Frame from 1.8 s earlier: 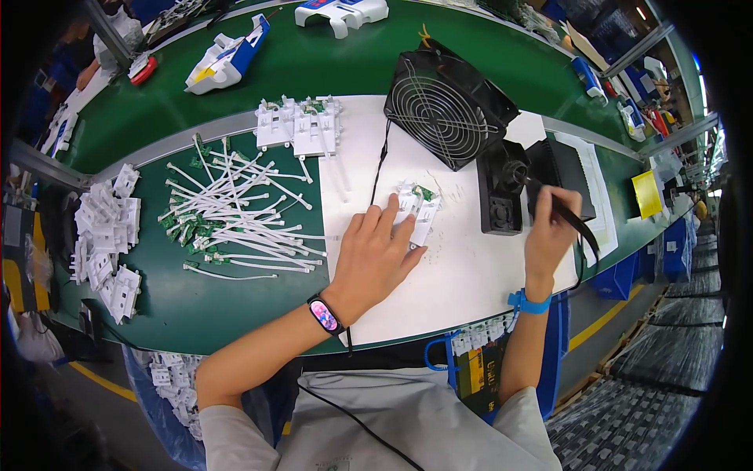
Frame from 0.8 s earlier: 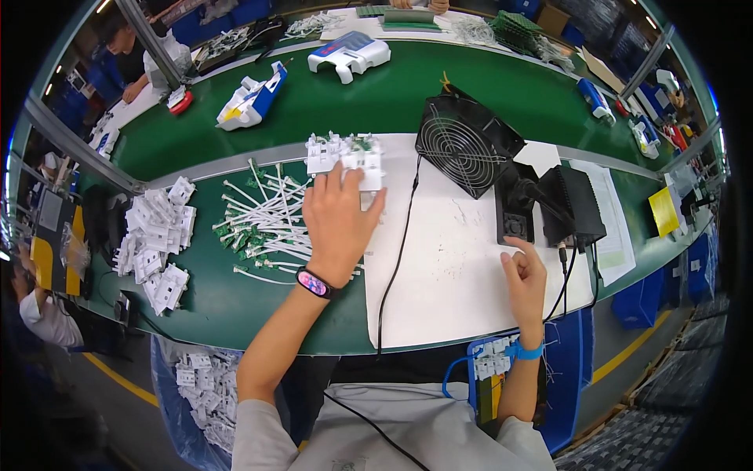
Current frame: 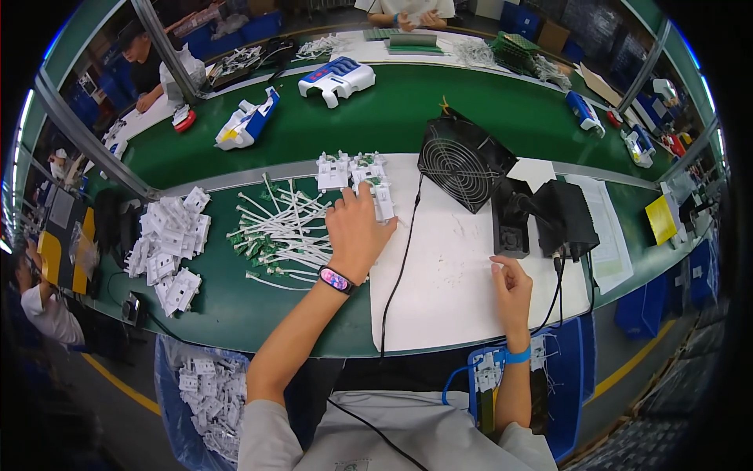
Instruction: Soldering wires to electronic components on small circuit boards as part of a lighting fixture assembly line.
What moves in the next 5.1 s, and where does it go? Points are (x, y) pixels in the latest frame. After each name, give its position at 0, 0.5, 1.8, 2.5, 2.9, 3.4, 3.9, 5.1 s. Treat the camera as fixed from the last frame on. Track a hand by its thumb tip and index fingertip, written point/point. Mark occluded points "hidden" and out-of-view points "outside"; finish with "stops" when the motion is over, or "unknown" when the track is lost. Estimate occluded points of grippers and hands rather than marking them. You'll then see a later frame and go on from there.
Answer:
white plastic housing: (180, 291) (180, 291) (189, 288) (243, 270) (275, 309) (286, 319) (290, 327) (331, 308)
white wire with green circuit board: (278, 285) (278, 285) (253, 282) (290, 250) (330, 269) (322, 286) (352, 338) (366, 314)
left hand: (390, 219)/(364, 192) (393, 220)/(363, 194) (199, 292)/(177, 270) (259, 286)/(236, 241) (311, 309)/(248, 290) (320, 314)/(257, 300) (329, 344)/(262, 300) (306, 351)/(292, 272)
right hand: (494, 266)/(491, 259) (492, 266)/(488, 260) (258, 284)/(256, 278) (295, 258)/(295, 254) (304, 275)/(308, 273) (304, 290)/(306, 286) (324, 301)/(322, 305) (356, 288)/(353, 300)

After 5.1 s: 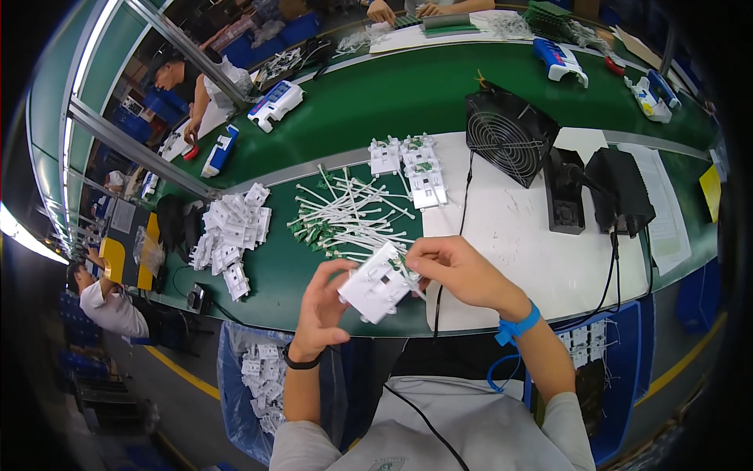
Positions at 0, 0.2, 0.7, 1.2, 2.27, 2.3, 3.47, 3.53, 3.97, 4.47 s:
black soldering iron: (587, 183) (587, 183) (587, 183) (594, 188) (587, 191) (587, 192) (569, 242) stops
white plastic housing: (380, 283) (394, 299) (438, 215) (478, 235) (508, 234) (508, 235) (493, 241) stops
white wire with green circuit board: (418, 291) (429, 305) (440, 239) (472, 284) (486, 282) (486, 283) hidden hidden hidden hidden
left hand: (354, 325)/(345, 251) (393, 298)/(391, 260) (442, 206)/(439, 194) (486, 224)/(485, 190) (514, 237)/(499, 207) (515, 238)/(499, 208) (487, 265)/(504, 244) stops
right hand: (405, 263)/(403, 276) (407, 280)/(411, 287) (443, 256)/(451, 257) (574, 191)/(577, 196) (571, 177)/(575, 176) (571, 177)/(575, 176) (576, 241)/(579, 244) (573, 241)/(577, 244) (569, 237)/(574, 240) (570, 234)/(573, 239)

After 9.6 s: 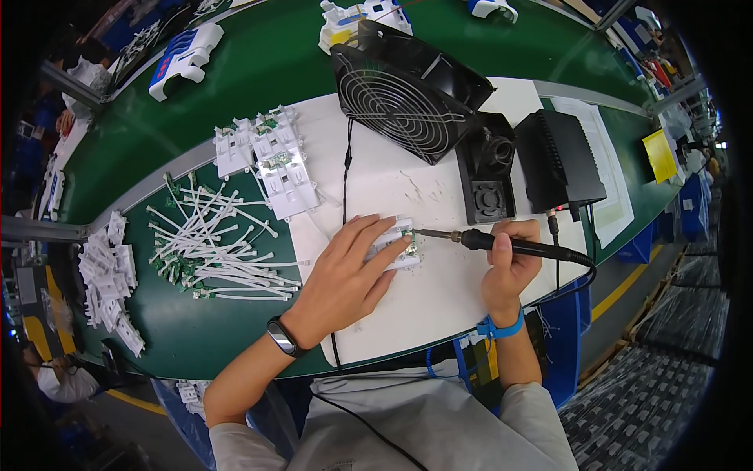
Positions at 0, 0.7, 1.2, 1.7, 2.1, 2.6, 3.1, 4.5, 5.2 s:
black soldering iron: (491, 241) (491, 255) (490, 255) (492, 255) (500, 246) (498, 242) (488, 249) (468, 256) (490, 252)
right hand: (496, 233)/(500, 234) (493, 246)/(496, 246) (492, 244)/(497, 245) (495, 245)/(499, 245) (513, 234)/(512, 236) (497, 239)/(499, 233) (493, 244)/(489, 237) (459, 263)/(471, 246) (509, 247)/(501, 248)

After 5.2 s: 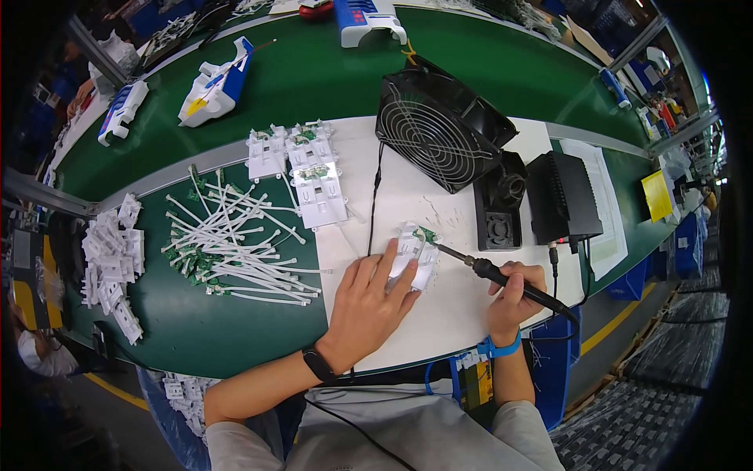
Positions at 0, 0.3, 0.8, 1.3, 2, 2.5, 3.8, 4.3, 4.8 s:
black soldering iron: (498, 276) (500, 275) (498, 273) (496, 273) (559, 270) (541, 205) (529, 194) stops
white plastic housing: (414, 256) (414, 256) (414, 256) (413, 256) (415, 256) (413, 256) (323, 228) stops
right hand: (515, 272)/(507, 273) (515, 266)/(506, 271) (514, 267)/(504, 270) (513, 267)/(503, 271) (580, 270)/(565, 269) (536, 188)/(532, 192) (487, 247)/(482, 233) (256, 323)/(243, 305) (237, 298)/(237, 293)

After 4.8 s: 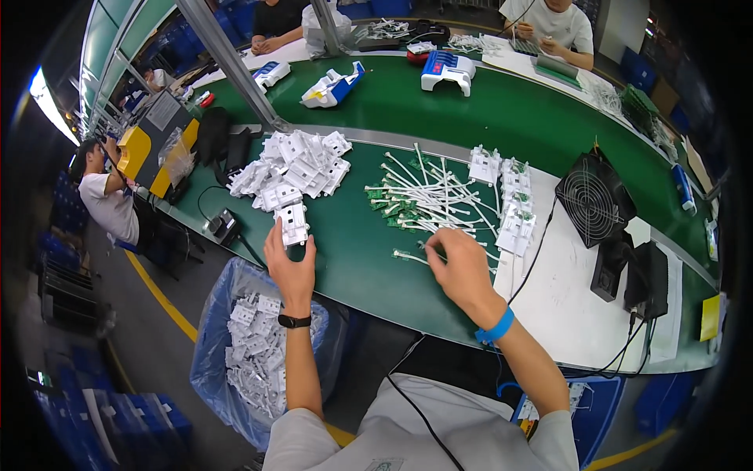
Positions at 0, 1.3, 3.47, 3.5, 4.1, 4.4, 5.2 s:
black soldering iron: (632, 258) (632, 258) (632, 258) (632, 258) (632, 258) (632, 272) (618, 309)
white plastic housing: (293, 224) (468, 262) (533, 274) (541, 270) (568, 250) (557, 273) (560, 282)
white wire with green circuit board: (433, 248) (530, 260) (562, 332) (568, 330) (558, 277) hidden hidden
left hand: (306, 238)/(280, 218) (435, 260)/(467, 254) (540, 272)/(532, 256) (545, 269)/(538, 252) (572, 252)/(568, 239) (565, 270)/(561, 248) (549, 294)/(564, 268)
right hand: (429, 251)/(434, 246) (515, 246)/(520, 247) (551, 281)/(546, 267) (557, 281)/(555, 265) (558, 290)/(565, 272) (623, 267)/(633, 260) (621, 308)/(622, 307)

